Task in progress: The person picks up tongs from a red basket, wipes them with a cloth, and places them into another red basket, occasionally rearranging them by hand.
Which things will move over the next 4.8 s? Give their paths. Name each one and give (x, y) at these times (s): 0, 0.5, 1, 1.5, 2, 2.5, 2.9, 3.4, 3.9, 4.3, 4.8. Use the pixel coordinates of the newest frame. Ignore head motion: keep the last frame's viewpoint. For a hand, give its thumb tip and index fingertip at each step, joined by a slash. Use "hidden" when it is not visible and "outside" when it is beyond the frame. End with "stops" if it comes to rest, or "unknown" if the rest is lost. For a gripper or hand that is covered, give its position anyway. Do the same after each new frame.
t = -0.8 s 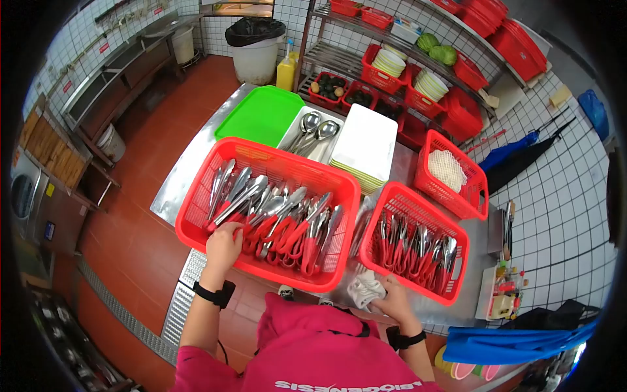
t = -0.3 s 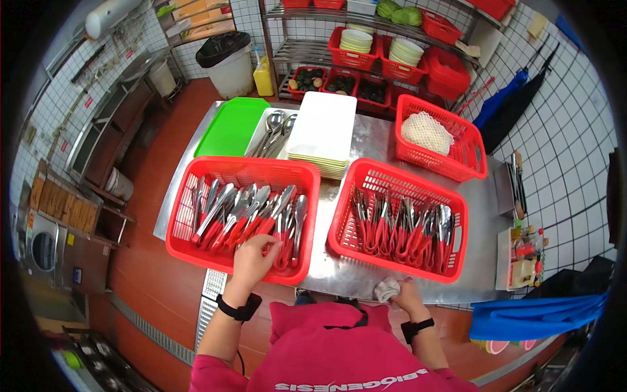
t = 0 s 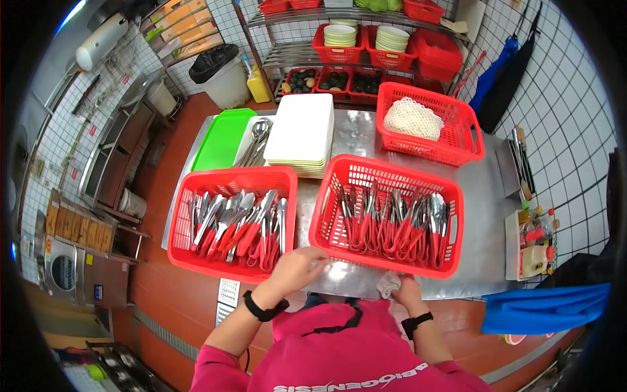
white wiping cloth: (389, 284) (380, 292) (382, 291) (382, 288) (384, 285) (359, 277) (324, 245) (302, 254) (311, 262) (326, 262) (347, 261)
red-handled steel tongs: hidden (437, 227) (437, 227) (436, 240) (398, 252) (317, 249) (267, 260) (255, 260) (244, 223) (282, 230) (277, 226)
left hand: (324, 260)/(322, 257) (433, 277)/(436, 265) (436, 281)/(431, 263) (431, 272)/(414, 260) (380, 265)/(364, 263) (288, 269)/(279, 273) (235, 283)/(236, 281) (224, 280)/(230, 280) (229, 256)/(239, 257) (262, 267)/(262, 266) (265, 261)/(266, 268)
right hand: (392, 291)/(397, 278) (389, 288)/(393, 276) (391, 285)/(393, 271) (389, 283)/(389, 273) (392, 286)/(393, 272) (368, 292)/(367, 271) (325, 260)/(331, 242) (299, 266)/(304, 250) (315, 275)/(318, 259) (332, 276)/(335, 258) (354, 275)/(358, 257)

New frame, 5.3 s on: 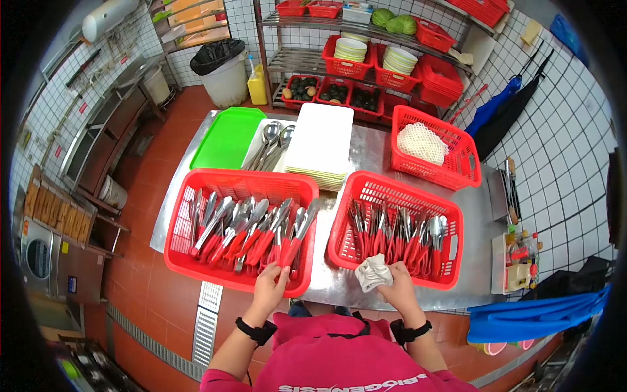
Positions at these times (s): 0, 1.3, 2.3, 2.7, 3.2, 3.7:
white wiping cloth: (372, 273) (375, 295) (409, 297) stops
left hand: (286, 267)/(284, 278) (299, 278)/(299, 259) (430, 288)/(433, 283) (434, 276)/(439, 276) (428, 275)/(427, 274) (428, 278)/(430, 266)
right hand: (378, 286)/(382, 267) (384, 303)/(383, 287) (411, 299)/(417, 287) stops

